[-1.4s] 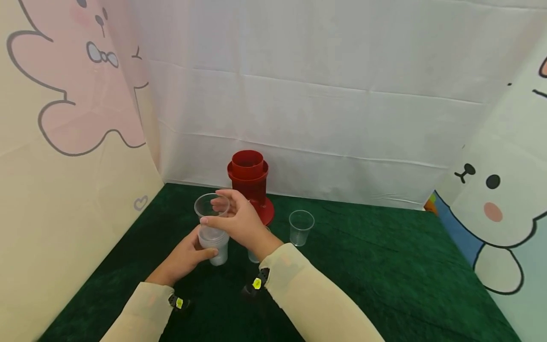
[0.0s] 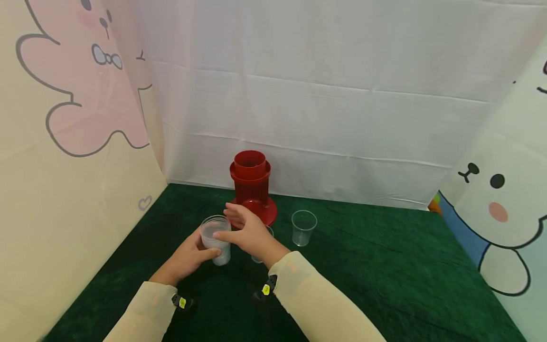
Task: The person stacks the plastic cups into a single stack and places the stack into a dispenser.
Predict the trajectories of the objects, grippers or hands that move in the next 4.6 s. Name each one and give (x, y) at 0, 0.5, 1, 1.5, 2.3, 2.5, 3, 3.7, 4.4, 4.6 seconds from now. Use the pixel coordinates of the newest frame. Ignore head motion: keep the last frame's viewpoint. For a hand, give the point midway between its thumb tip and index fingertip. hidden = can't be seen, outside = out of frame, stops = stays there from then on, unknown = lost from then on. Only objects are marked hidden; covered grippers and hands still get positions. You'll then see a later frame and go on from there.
right hand: (218, 217) (227, 215) (238, 212) (258, 212) (300, 203) (305, 204) (312, 205) (307, 213) (302, 218) (303, 219)

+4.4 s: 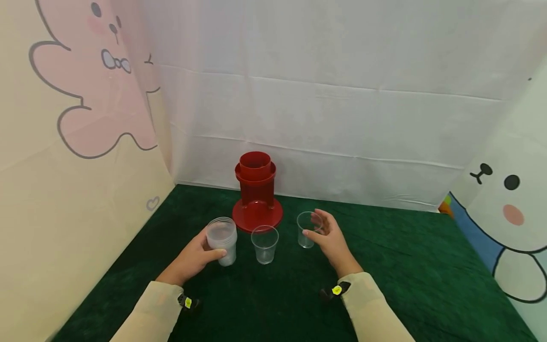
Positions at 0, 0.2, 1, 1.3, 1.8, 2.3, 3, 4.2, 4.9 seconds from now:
clear plastic cup: (308, 230) (308, 230) (310, 226) (309, 227) (309, 229) (305, 228) (295, 221) (263, 211) (224, 215)
right hand: (308, 219) (308, 220) (311, 218) (311, 218) (312, 220) (309, 219) (297, 211) (262, 202) (224, 205)

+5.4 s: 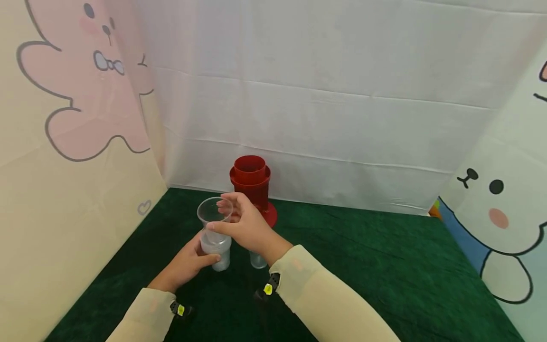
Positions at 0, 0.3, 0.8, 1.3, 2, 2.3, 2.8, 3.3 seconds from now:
clear plastic cup: (215, 219) (214, 219) (216, 228) (215, 236) hidden hidden hidden hidden
right hand: (214, 210) (212, 210) (214, 218) (214, 228) (222, 226) (230, 224) (240, 226) (263, 224)

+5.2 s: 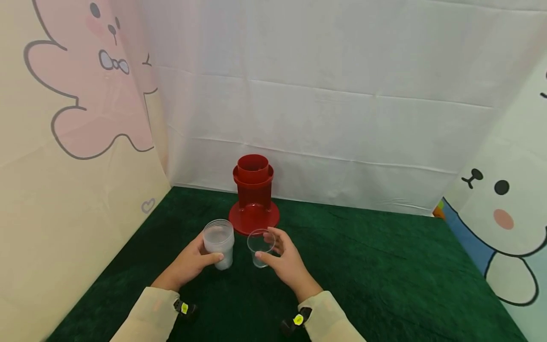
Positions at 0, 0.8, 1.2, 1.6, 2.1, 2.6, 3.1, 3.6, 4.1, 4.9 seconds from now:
clear plastic cup: (261, 248) (258, 248) (254, 244) (253, 238) (244, 228) (238, 213) (221, 209) (217, 213) (219, 222) (218, 232)
right hand: (261, 238) (260, 238) (255, 233) (254, 226) (244, 216) (236, 200) (222, 197) (217, 201) (219, 209) (218, 225)

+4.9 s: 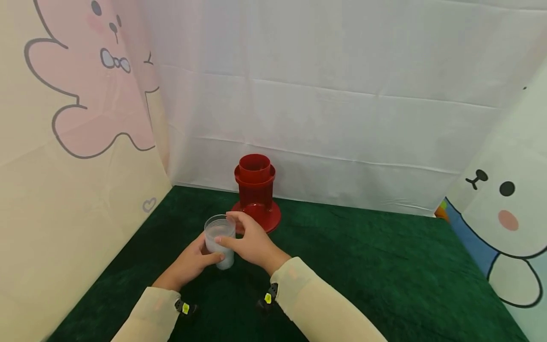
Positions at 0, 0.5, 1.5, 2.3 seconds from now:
stack of clear plastic cups: (221, 247) (221, 247) (221, 244) (229, 232)
left hand: (222, 240) (222, 240) (207, 236) (218, 226)
right hand: (221, 225) (220, 229) (224, 232) (233, 220)

